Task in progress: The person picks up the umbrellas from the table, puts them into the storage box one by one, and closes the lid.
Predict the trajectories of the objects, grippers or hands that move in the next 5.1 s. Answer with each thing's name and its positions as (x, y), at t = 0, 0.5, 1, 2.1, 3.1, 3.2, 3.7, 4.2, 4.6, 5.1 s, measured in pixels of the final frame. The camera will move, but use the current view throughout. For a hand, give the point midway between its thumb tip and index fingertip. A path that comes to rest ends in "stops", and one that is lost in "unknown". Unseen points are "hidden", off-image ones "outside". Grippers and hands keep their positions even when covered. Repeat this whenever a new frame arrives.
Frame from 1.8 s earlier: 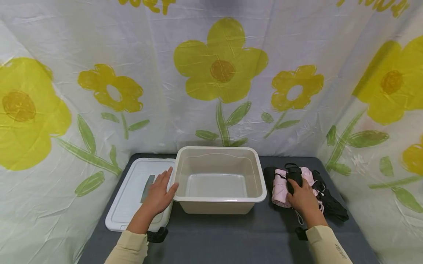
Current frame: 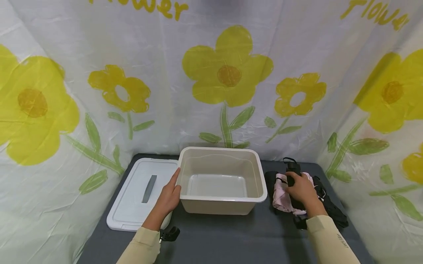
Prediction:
short black folded umbrella: (294, 181) (283, 175) (270, 165) (239, 163) (218, 169) (217, 169) (214, 172) (210, 177) (207, 182) (204, 186)
right hand: (281, 180) (271, 170) (259, 160) (227, 160) (207, 168) (205, 168) (201, 170) (197, 174) (194, 178) (194, 180)

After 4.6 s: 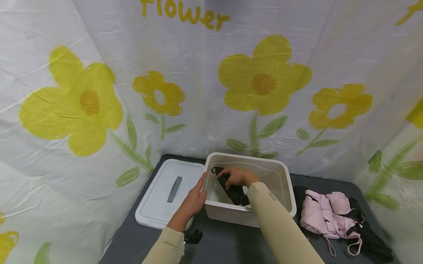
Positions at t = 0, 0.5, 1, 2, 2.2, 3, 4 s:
right hand: (219, 183) (218, 184) (221, 183) (241, 180) (247, 180) (279, 181) (299, 195)

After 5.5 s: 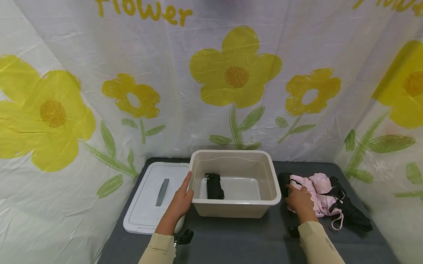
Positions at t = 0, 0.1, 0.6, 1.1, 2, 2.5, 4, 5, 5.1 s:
pink folded umbrella: (297, 189) (297, 189) (297, 190) (297, 193) (291, 185) (287, 178) (251, 171) (240, 175) (240, 175)
right hand: (283, 191) (282, 192) (285, 191) (287, 189) (282, 177) (278, 171) (243, 167) (231, 173) (230, 174)

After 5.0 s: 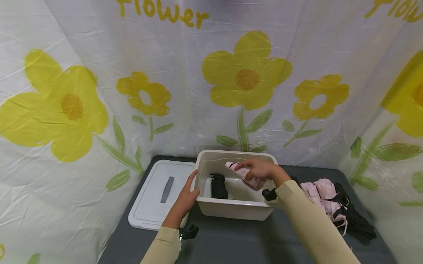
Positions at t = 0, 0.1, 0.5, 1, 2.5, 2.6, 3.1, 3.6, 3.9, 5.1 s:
pink folded umbrella: (247, 175) (246, 175) (245, 178) (242, 182) (235, 190) stops
right hand: (236, 174) (236, 174) (234, 176) (232, 180) (234, 170) (236, 168) (246, 167) (258, 168) (265, 168) (282, 178)

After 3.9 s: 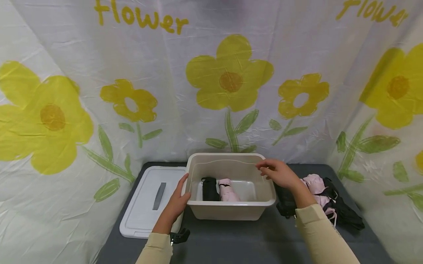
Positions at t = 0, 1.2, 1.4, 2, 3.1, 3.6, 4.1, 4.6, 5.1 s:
long black folded umbrella: (284, 197) (284, 197) (284, 197) (284, 197) (289, 187) (286, 187) (287, 186) (290, 192) (293, 196)
right hand: (254, 168) (271, 176) (272, 180) (274, 184) (274, 188) (271, 188) (274, 189) stops

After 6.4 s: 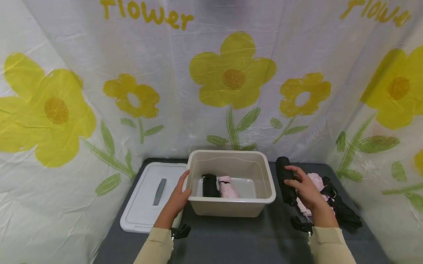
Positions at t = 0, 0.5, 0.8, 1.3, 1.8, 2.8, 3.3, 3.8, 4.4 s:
long black folded umbrella: (286, 181) (280, 173) (273, 169) (260, 165) (252, 161) (239, 169) (239, 173) (240, 180) (237, 188)
right hand: (280, 173) (274, 165) (266, 162) (254, 161) (245, 161) (232, 171) (232, 176) stops

